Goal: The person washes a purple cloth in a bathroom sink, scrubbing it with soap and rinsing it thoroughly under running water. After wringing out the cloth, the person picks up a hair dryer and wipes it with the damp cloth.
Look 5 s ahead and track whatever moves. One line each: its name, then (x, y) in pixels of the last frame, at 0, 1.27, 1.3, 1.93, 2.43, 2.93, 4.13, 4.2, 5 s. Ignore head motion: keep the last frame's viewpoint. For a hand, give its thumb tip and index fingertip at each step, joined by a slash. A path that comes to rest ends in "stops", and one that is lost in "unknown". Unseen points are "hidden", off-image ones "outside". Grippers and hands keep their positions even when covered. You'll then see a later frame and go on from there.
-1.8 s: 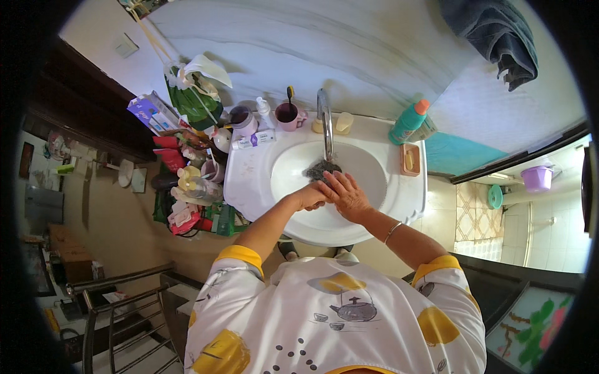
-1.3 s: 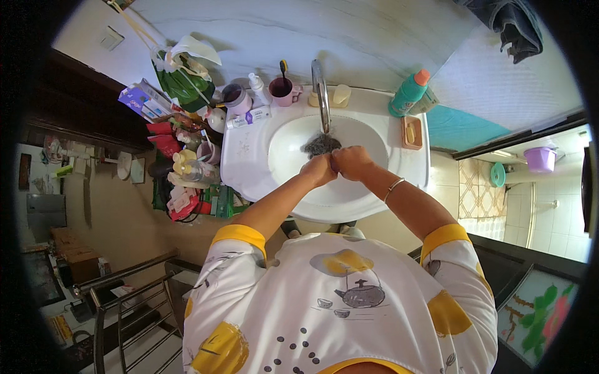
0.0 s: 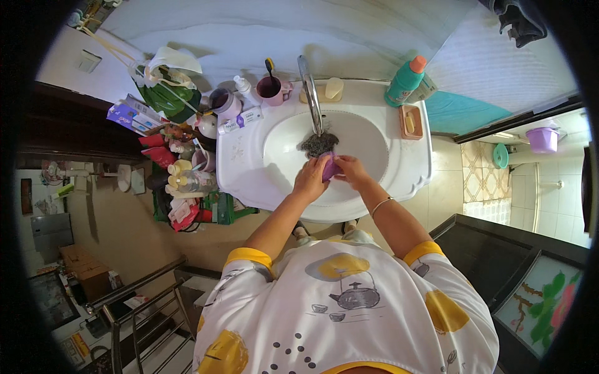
purple cloth: (329, 167) (325, 181) (328, 182) (316, 175) (285, 134) (321, 211) (364, 182) (360, 172) (336, 205)
left hand: (326, 177)/(324, 155) (315, 166)/(329, 164) (318, 168)/(332, 166) (293, 181)/(291, 174) (271, 147)/(275, 143) (306, 222)/(309, 219) (348, 190)/(349, 187) (343, 182)/(344, 178) (315, 207)/(315, 203)
right hand: (335, 155)/(332, 157) (336, 152)/(319, 162) (336, 154)/(319, 166) (335, 172)/(335, 167) (292, 135)/(295, 135) (335, 223)/(332, 217) (376, 180)/(375, 166) (368, 167)/(365, 155) (348, 205)/(346, 195)

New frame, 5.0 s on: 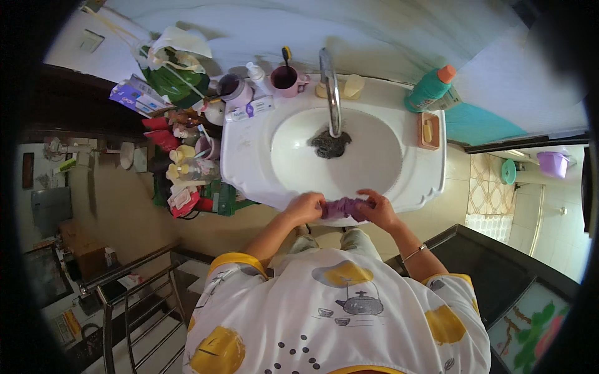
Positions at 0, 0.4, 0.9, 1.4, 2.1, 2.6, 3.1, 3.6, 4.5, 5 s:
purple cloth: (343, 209) (285, 167) (264, 155) (319, 207) (298, 194) (307, 188) (271, 186) (227, 170) (255, 200) (244, 167)
left hand: (320, 208)/(320, 204) (269, 168)/(266, 164) (263, 166)/(261, 162) (318, 219)/(315, 197) (295, 206)/(291, 187) (299, 182)/(294, 172) (253, 166)/(259, 168) (211, 148)/(220, 144) (249, 205)/(249, 201) (254, 172)/(247, 154)
right hand: (355, 210)/(354, 199) (309, 171)/(309, 166) (276, 164)/(282, 157) (329, 214)/(335, 208) (343, 162)/(338, 147) (344, 176)/(349, 166) (300, 181)/(304, 183) (303, 158)/(297, 155) (295, 203)/(294, 198) (277, 169)/(277, 148)

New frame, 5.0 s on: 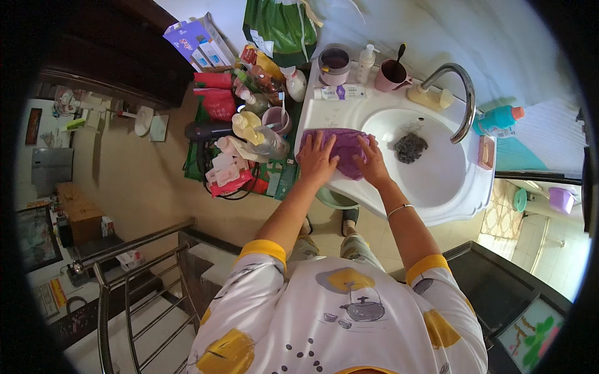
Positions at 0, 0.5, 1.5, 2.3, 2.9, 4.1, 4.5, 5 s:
purple cloth: (341, 150) (363, 190) (339, 175) (333, 173) stops
clear bottle with yellow pump: (267, 143) (267, 143) (267, 143) (267, 143) (266, 141) (357, 99) (364, 95) (369, 96)
beige squeeze tube: (249, 152) (249, 152) (249, 152) (249, 152) (249, 152) (318, 104) (339, 94) (332, 89)
left hand: (333, 157)/(330, 137) (353, 202)/(359, 190) (323, 184)/(334, 167) (323, 195)/(329, 168) (242, 158)/(239, 159) (311, 93)/(311, 76) (339, 78)/(335, 66) (287, 121)/(287, 110)
right hand: (357, 159)/(362, 138) (374, 213)/(372, 199) (350, 200)/(354, 177) (346, 193)/(348, 174) (256, 142)/(259, 121) (373, 74)/(386, 66) (379, 99)/(402, 80) (386, 140)/(399, 128)

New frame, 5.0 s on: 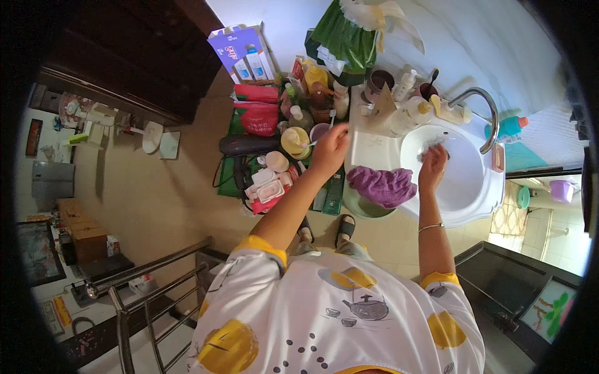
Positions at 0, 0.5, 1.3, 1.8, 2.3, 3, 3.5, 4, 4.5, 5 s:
purple cloth: (382, 185) (382, 185) (382, 185) (382, 185) (382, 185) (382, 185) (381, 181) (406, 199) (406, 201) (404, 191)
yellow cup: (295, 141) (293, 141) (288, 141) (430, 167) (447, 171) stops
small peach bottle: (276, 161) (276, 161) (273, 166) (333, 151) (375, 143) (390, 133) stops
lilac cup with two toothbrushes: (321, 134) (321, 134) (321, 134) (321, 134) (321, 134) (321, 134) (322, 138) (340, 164) (402, 178) (449, 200)
left hand: (345, 138)/(344, 127) (266, 167)/(263, 160) (274, 171)/(270, 158) (331, 157)/(328, 141) (376, 148)/(373, 133) (387, 146)/(383, 130) (322, 147)/(322, 152) (332, 172)/(329, 162) (387, 184)/(388, 169) (432, 209)/(430, 190)
right hand: (425, 153)/(435, 142) (306, 147)/(311, 133) (299, 143)/(308, 131) (445, 164)/(451, 159) (457, 167)/(462, 167) (429, 188)/(437, 176) (376, 203)/(390, 183) (403, 210)/(406, 197) (410, 214)/(412, 194) (446, 207)/(448, 203)

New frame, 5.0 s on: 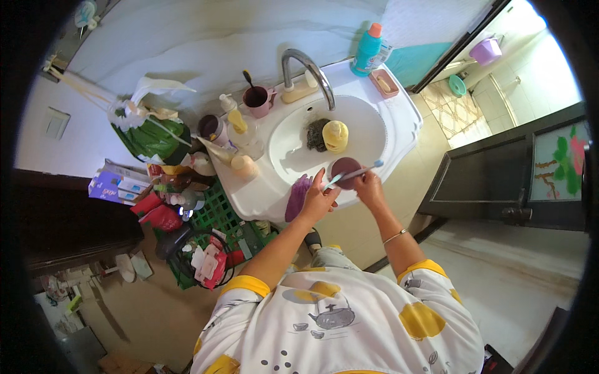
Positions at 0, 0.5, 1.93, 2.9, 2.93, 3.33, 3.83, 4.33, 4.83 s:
purple cloth: (299, 197) (305, 191) (263, 200) (263, 202) (264, 203) (270, 192) (255, 201) stops
lilac cup with two toothbrushes: (346, 173) (354, 76) (339, 72) stops
pink wet wipes pack: (210, 266) (210, 266) (210, 266) (217, 261) (217, 261) (219, 261) (219, 262) (202, 268) (212, 253)
dark green tube: (251, 237) (251, 237) (251, 237) (251, 237) (251, 237) (251, 237) (251, 237) (249, 223) (287, 229)
left hand: (337, 193)/(327, 175) (313, 216)/(312, 194) (271, 220)/(265, 204) (201, 258)/(198, 256) (202, 258)/(199, 256) (203, 244)/(193, 246) (206, 259)/(203, 258) (194, 266)/(194, 266) (197, 256)/(200, 251)
right hand: (356, 176)/(358, 170) (363, 81)/(361, 84) (287, 220)/(276, 208) (283, 206)/(281, 199) (282, 204)/(281, 198) (288, 190)/(297, 178) (268, 241)/(271, 234) (252, 237)/(262, 229) (301, 240)/(300, 233)

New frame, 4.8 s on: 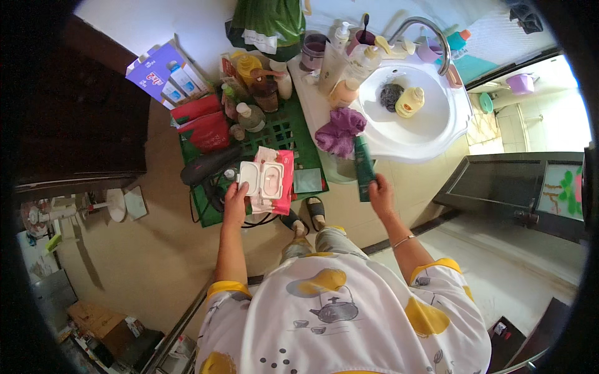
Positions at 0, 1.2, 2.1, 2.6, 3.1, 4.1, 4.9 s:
pink wet wipes pack: (271, 180) (383, 147) (372, 144) stops
dark green tube: (364, 168) (403, 124) (403, 124) (403, 124) (403, 124) hidden hidden
black hair dryer: (210, 165) (210, 165) (208, 165) (209, 165) (205, 163) (162, 197) (178, 260)
left hand: (245, 184)/(247, 178) (368, 149)/(361, 144) (222, 198)/(204, 192) (232, 196)/(205, 186) (221, 194)/(195, 179) (191, 220)/(168, 212) (216, 274)/(204, 269)
right hand: (373, 183)/(371, 177) (390, 162)/(387, 160) (309, 184)/(307, 186) (286, 192)/(287, 193) (277, 194)/(281, 195) (237, 211)/(238, 212) (222, 269)/(225, 269)

